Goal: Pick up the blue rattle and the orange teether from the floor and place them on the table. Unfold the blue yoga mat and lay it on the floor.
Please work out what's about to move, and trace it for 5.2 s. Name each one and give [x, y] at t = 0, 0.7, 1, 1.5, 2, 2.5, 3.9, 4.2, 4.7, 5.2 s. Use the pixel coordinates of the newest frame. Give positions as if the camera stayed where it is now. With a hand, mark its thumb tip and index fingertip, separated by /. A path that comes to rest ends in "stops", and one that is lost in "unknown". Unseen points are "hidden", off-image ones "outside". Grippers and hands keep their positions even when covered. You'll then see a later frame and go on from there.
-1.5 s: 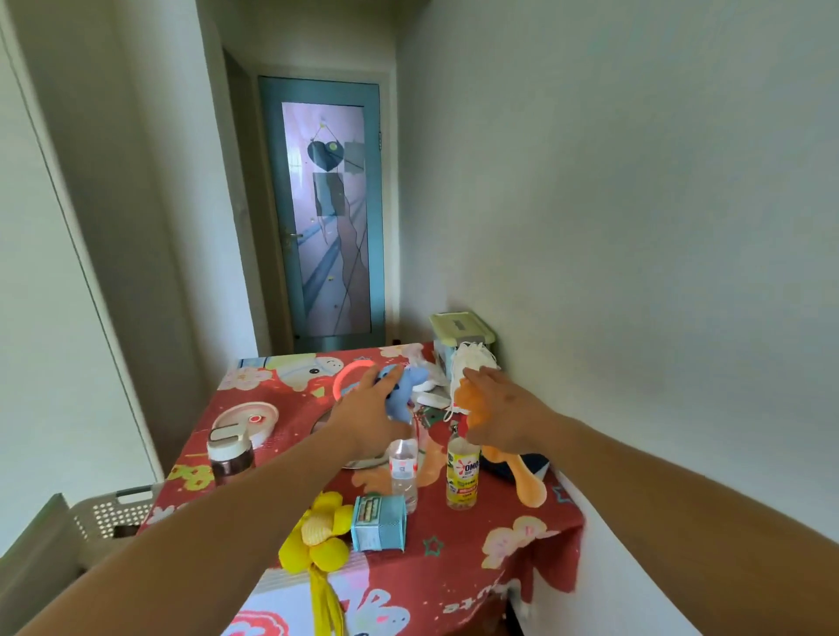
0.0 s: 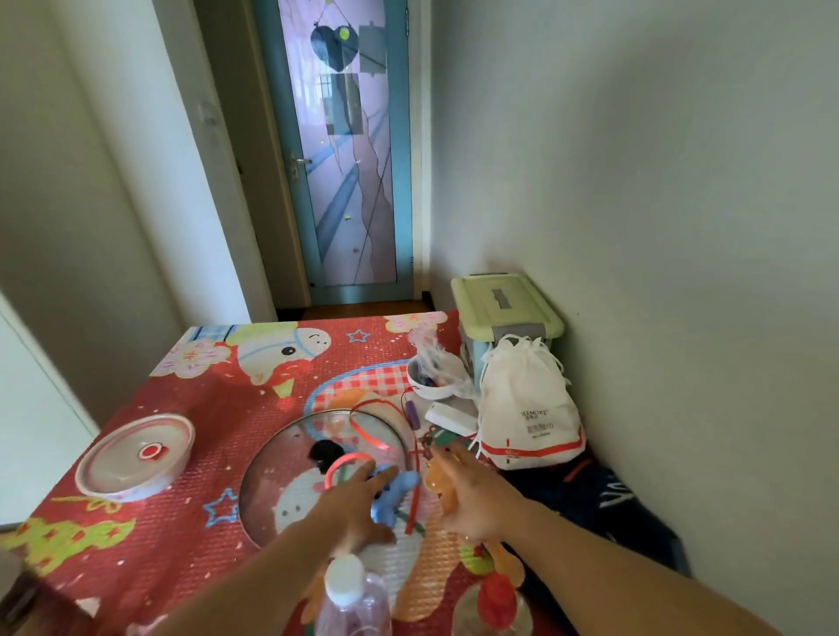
blue rattle with pink ring: [388, 496] [393, 528] [396, 518] stops
orange teether: [447, 498] [447, 546] [450, 549] [450, 549] [450, 549] [450, 549] hidden hidden hidden hidden
left hand: [394, 533]/[394, 457] [396, 573]/[406, 499] [389, 517]/[387, 453] [374, 430]/[367, 354] [243, 569]/[221, 364] unknown
right hand: [440, 514]/[429, 438] [445, 572]/[437, 496] [442, 523]/[449, 455] [405, 437]/[422, 357] [349, 556]/[393, 340] unknown

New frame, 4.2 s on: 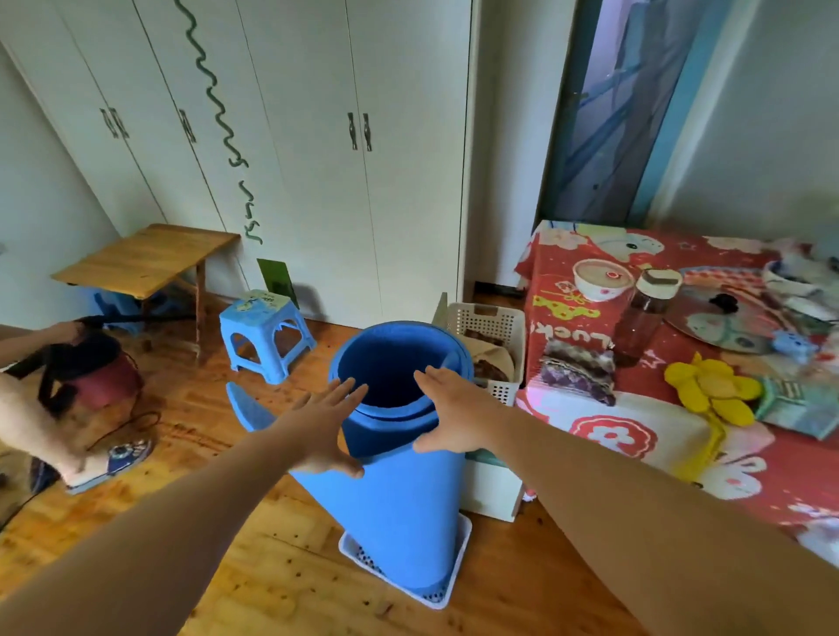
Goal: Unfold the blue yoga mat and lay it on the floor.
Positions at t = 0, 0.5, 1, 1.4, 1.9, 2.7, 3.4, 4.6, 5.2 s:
blue yoga mat: [397, 472] [395, 461] [395, 457] [390, 455] [384, 453] [584, 559] outside outside hidden
left hand: [365, 472]/[365, 378] [363, 430]/[371, 384] [363, 413]/[373, 388] [352, 384]/[362, 358] [352, 356]/[362, 328] [689, 394]/[704, 347] outside unknown
right hand: [413, 442]/[414, 367] [405, 427]/[403, 392] [407, 417]/[407, 396] [400, 390]/[404, 374] [410, 368]/[418, 350] [752, 468]/[768, 390] outside unknown

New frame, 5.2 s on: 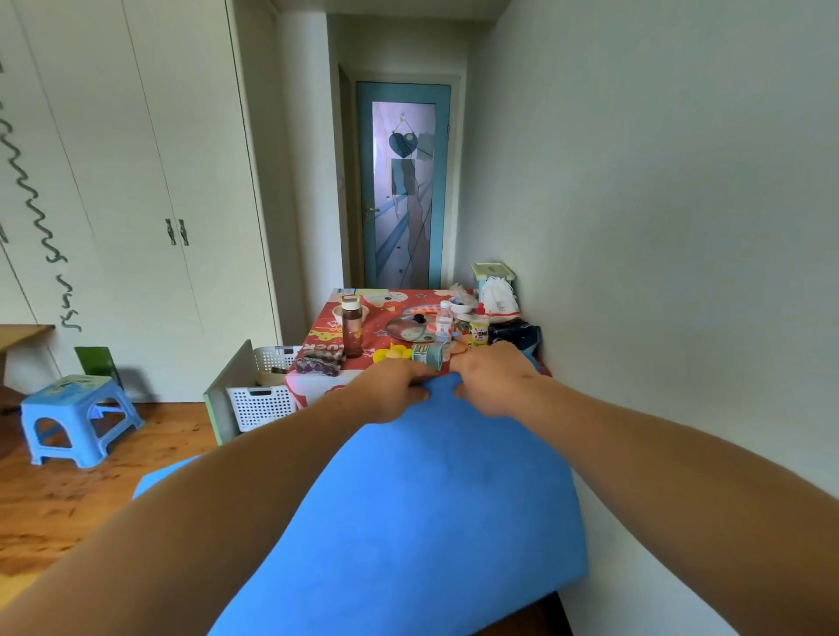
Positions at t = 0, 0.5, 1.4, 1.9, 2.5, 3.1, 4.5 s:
blue yoga mat: [419, 511] [354, 551] outside outside outside hidden outside
left hand: [426, 393]/[437, 377] [291, 462]/[294, 449] [200, 513]/[209, 478] [247, 586]/[244, 573] outside outside unknown
right hand: [454, 377]/[459, 373] [467, 413]/[470, 409] [459, 521]/[476, 521] outside outside unknown

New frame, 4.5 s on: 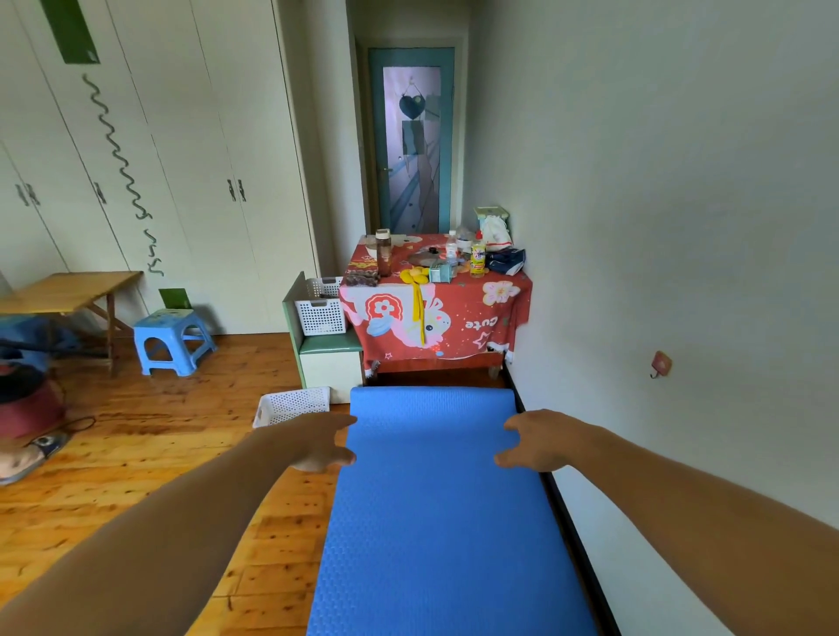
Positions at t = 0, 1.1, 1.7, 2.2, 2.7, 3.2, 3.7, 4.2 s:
left hand: [357, 454]/[353, 411] [371, 534]/[353, 458] outside unknown
right hand: [492, 456]/[503, 418] [526, 537]/[544, 457] outside unknown

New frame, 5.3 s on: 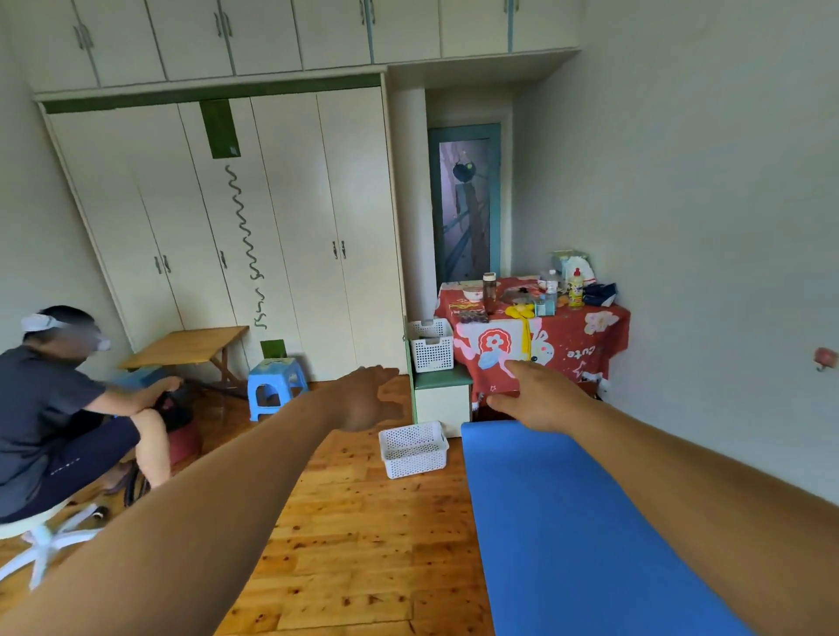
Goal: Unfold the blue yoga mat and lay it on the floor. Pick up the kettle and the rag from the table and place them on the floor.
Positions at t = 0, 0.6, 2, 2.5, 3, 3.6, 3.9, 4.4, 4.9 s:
left hand: [409, 406]/[402, 367] [402, 325]/[402, 304] [442, 268]/[446, 262] [457, 273]/[458, 266] [470, 280]/[467, 271] [472, 302]/[469, 293] [474, 313]/[472, 303] [474, 323]/[473, 313] [468, 314]/[473, 307]
right hand: [485, 394]/[500, 360] [444, 324]/[460, 305] [462, 262]/[473, 255] [472, 264]/[484, 259] [481, 271]/[493, 265] [482, 280]/[495, 267] stops

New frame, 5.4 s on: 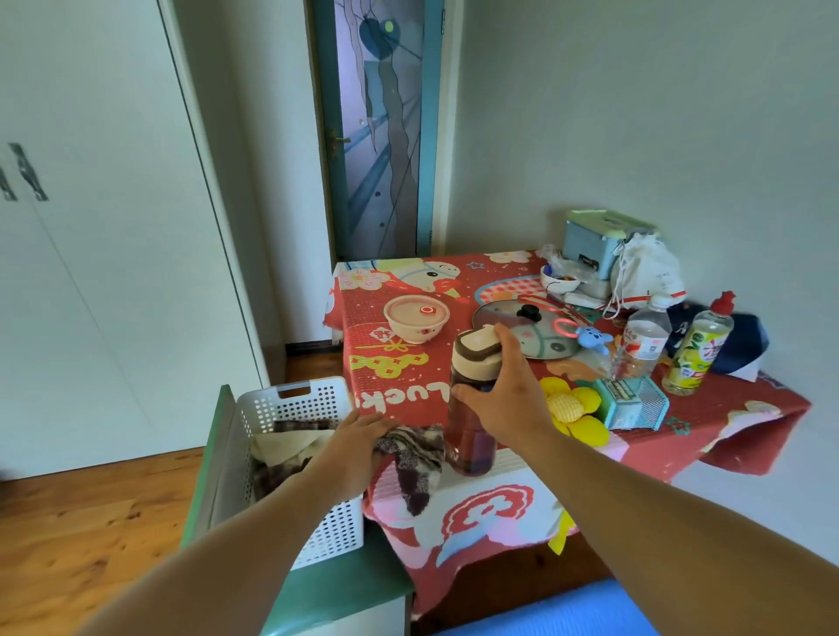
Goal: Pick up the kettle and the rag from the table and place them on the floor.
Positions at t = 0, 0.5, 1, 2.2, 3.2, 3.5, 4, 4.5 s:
brown kettle bottle with cream lid: [473, 403] [425, 594] outside outside outside outside outside outside
checkered rag: [413, 460] outside outside hidden outside outside outside outside
left hand: [396, 445]/[402, 413] [271, 620]/[308, 553] outside unknown
right hand: [451, 389]/[489, 326] [363, 610]/[443, 472] unknown

